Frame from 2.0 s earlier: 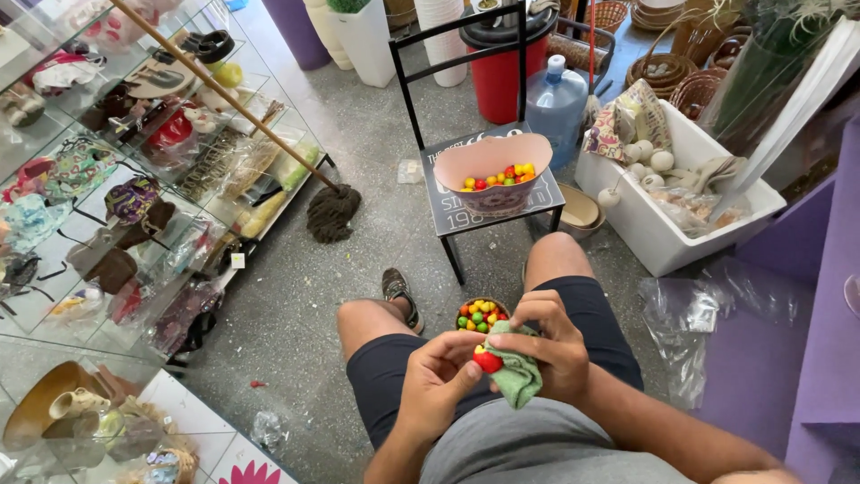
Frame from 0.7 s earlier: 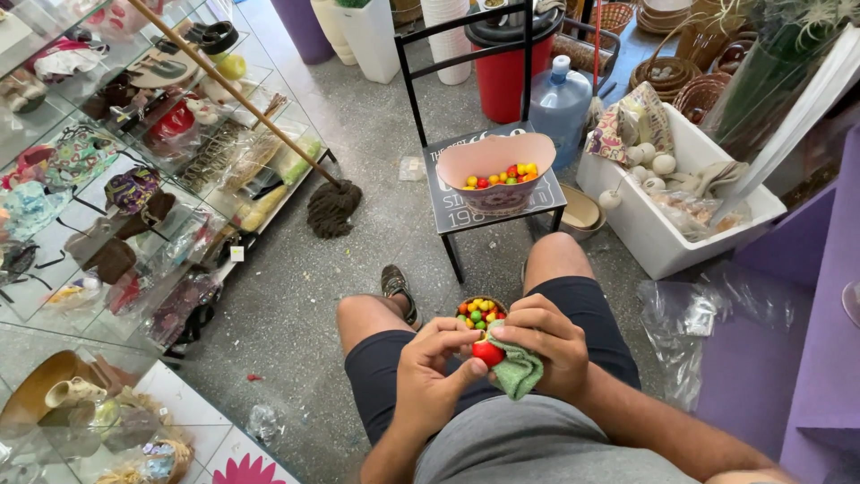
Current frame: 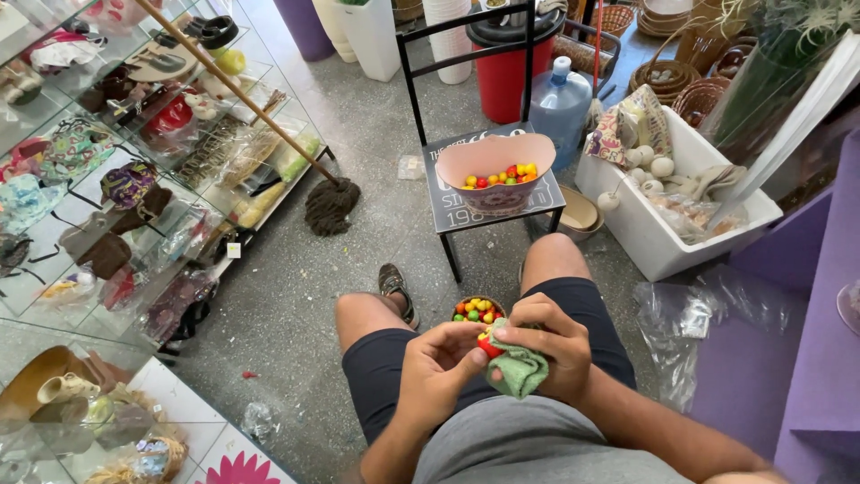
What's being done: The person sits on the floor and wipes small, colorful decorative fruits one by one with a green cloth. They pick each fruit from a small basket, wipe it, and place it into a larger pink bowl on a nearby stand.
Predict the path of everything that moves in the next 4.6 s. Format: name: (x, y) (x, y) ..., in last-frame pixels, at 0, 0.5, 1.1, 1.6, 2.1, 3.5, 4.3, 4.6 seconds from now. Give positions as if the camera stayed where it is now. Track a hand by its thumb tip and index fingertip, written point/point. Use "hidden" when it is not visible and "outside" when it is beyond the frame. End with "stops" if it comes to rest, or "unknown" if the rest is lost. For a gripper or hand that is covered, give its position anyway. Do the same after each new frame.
small red decorative fruit: (489, 344) (494, 347) (485, 340) (473, 329) (495, 355) (496, 352) (476, 338) (496, 358)
green cloth: (519, 364) (521, 366) (515, 355) (494, 346) (516, 374) (525, 371) (504, 363) (519, 373)
left hand: (486, 354)/(485, 330) (483, 353)/(477, 312) (488, 348)/(482, 330) (472, 336)/(471, 312) (498, 356)/(493, 330) (493, 362)/(486, 320) (474, 342)/(466, 320) (498, 364)/(489, 337)
right hand: (489, 369)/(497, 334) (500, 369)/(500, 327) (490, 358)/(497, 326) (491, 354)/(476, 308) (483, 360)/(494, 345) (496, 354)/(504, 346) (496, 374)/(485, 316) (490, 379)/(496, 342)

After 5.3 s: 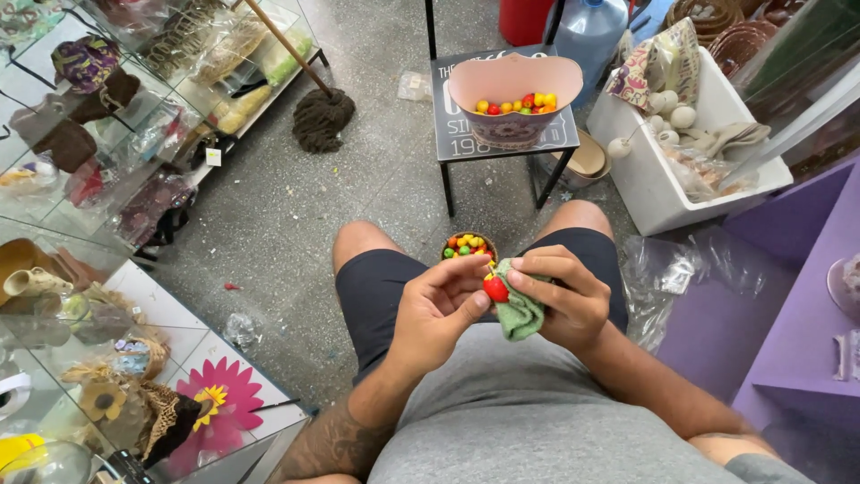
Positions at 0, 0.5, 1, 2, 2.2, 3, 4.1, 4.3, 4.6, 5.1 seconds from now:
small red decorative fruit: (494, 288) (492, 285) (472, 276) (482, 281) (480, 277) (491, 275) (478, 269) (488, 273) (499, 277) (497, 277)
green cloth: (519, 308) (519, 311) (503, 300) (510, 293) (505, 296) (515, 292) (504, 291) (497, 277) (510, 301) (516, 300)
left hand: (492, 298)/(489, 260) (496, 300)/(487, 265) (485, 281)/(480, 256) (490, 282)/(491, 257) (489, 280)/(486, 254) (497, 273)/(489, 259) (480, 267)/(472, 257) (489, 275)/(478, 259) (498, 279)/(487, 266) (500, 277)/(491, 266)
right hand: (501, 285)/(506, 279) (489, 297)/(504, 278) (497, 298)/(481, 259) (488, 287)/(497, 274) (482, 293)/(484, 266) (489, 275)/(508, 263) (502, 280)/(501, 272) (483, 299)/(500, 258) (514, 284)/(518, 261) (528, 259)/(483, 241)

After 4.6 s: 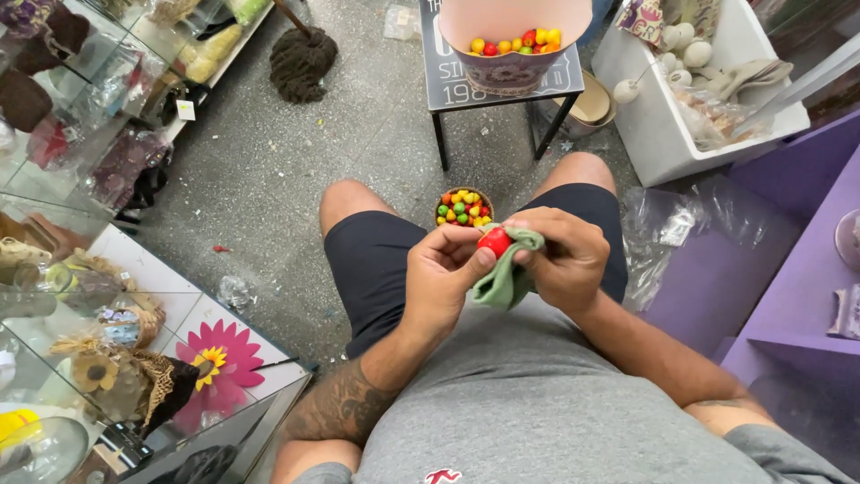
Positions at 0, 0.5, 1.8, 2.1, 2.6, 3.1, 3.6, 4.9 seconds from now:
small red decorative fruit: (494, 243) (492, 244) (497, 264) (497, 264) (507, 256) (505, 244) (511, 259) (520, 266)
green cloth: (507, 273) (513, 273) (513, 278) (513, 278) (527, 275) (523, 272) (531, 283) (536, 288)
left hand: (494, 247)/(482, 231) (496, 245)/(486, 231) (497, 258)/(497, 234) (499, 261)/(494, 239) (503, 261)/(498, 239) (507, 259)/(491, 249) (522, 266)/(509, 261) (522, 275)/(524, 257)
right hand: (512, 255)/(515, 229) (527, 228)/(477, 206) (488, 266)/(509, 252) (491, 264)/(509, 255) (516, 262)/(523, 245) (517, 263)/(518, 228) (534, 242)/(518, 242) (543, 223)/(528, 231)

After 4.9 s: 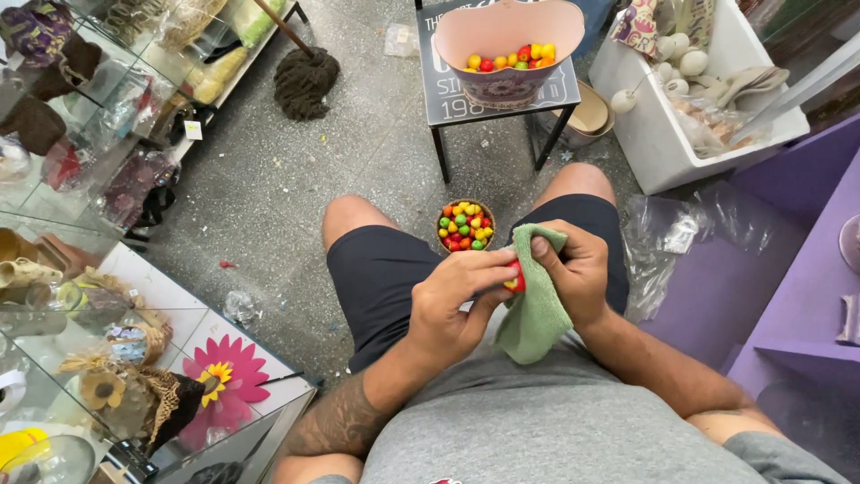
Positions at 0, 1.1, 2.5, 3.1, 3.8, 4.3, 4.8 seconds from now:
small red decorative fruit: (515, 278) (509, 272) (470, 246) (493, 265) (503, 262) (503, 258) (501, 254)
green cloth: (533, 298) (530, 292) (493, 272) (512, 277) (520, 281) (526, 280) (522, 272)
left hand: (517, 287)/(519, 269) (499, 281)/(505, 253) (483, 266)/(466, 242) (500, 279)/(491, 253) (513, 261)/(508, 246) (512, 263)/(505, 234) (504, 262)/(497, 238)
right hand: (538, 234)/(524, 242) (507, 291)/(529, 261) (491, 236)/(486, 211) (514, 230)/(512, 230) (522, 229)/(517, 230) (520, 232)/(518, 221) (501, 278)/(528, 251)

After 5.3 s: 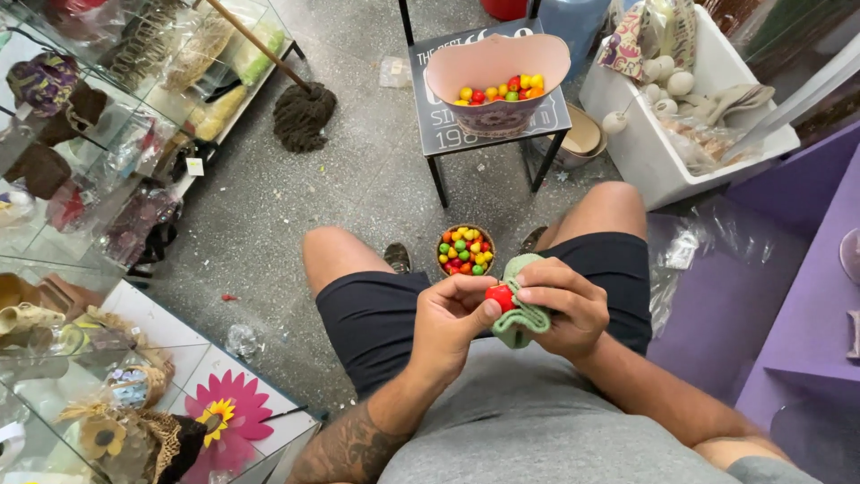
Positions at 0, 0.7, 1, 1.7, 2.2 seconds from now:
small red decorative fruit: (500, 297) (491, 272) (488, 249) (469, 219) (470, 219)
green cloth: (521, 312) (505, 276) (497, 253) (487, 245) (489, 233)
left hand: (501, 301)/(496, 281) (486, 273)/(488, 256) (483, 249)/(486, 236) (472, 224)/(471, 203) (477, 226)/(471, 205)
right hand: (498, 312)/(518, 295) (484, 279)/(498, 259) (472, 251)/(491, 232) (487, 215)/(479, 209) (485, 213)/(487, 204)

